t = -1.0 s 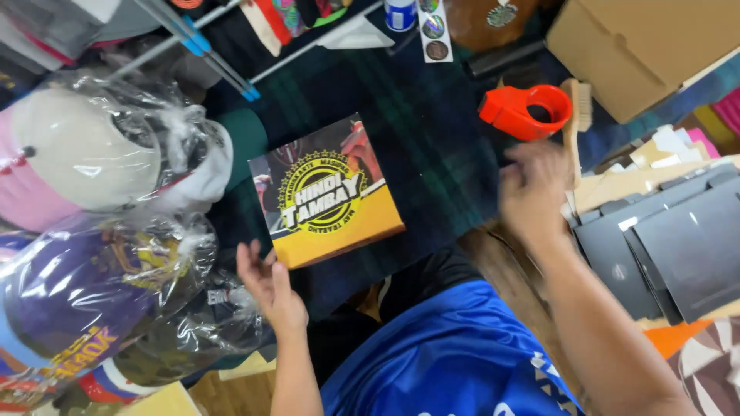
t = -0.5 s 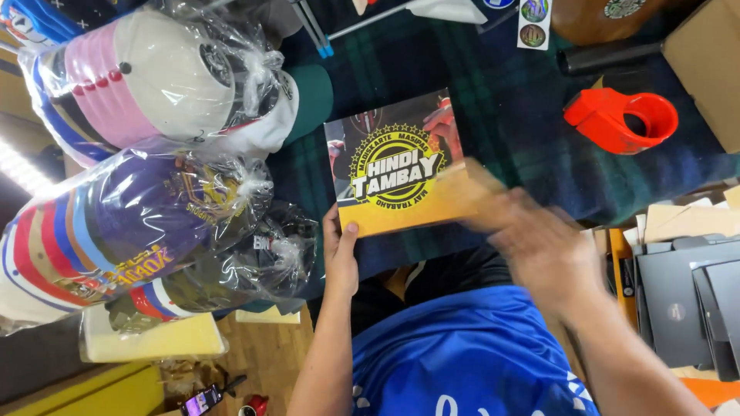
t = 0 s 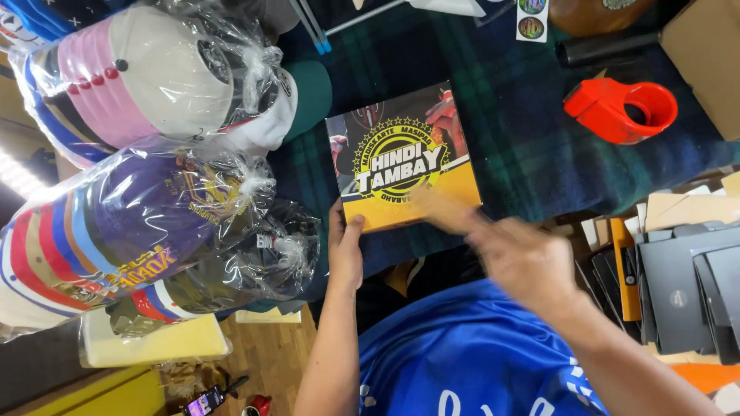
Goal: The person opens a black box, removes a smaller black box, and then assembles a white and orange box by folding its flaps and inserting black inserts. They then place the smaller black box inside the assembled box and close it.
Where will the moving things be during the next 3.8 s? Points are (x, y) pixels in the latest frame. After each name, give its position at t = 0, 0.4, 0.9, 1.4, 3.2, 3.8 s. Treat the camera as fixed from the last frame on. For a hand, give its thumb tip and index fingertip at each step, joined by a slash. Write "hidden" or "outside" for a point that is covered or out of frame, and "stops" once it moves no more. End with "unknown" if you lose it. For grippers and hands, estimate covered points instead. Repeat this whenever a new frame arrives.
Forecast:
black and orange printed box: (402, 158) (410, 161) (429, 149) (458, 203) (252, 402) (277, 363)
wooden brush: (451, 213) (518, 203) (491, 206) (544, 178) hidden hidden
left hand: (362, 210)/(348, 191) (390, 228)/(364, 210) (407, 196)/(378, 193) (442, 265)/(384, 226) outside (289, 390)/(293, 386)
right hand: (489, 233)/(464, 230) (532, 226)/(534, 213) (494, 231)/(498, 226) (567, 231)/(562, 214) (525, 178)/(548, 201) (297, 342)/(289, 316)

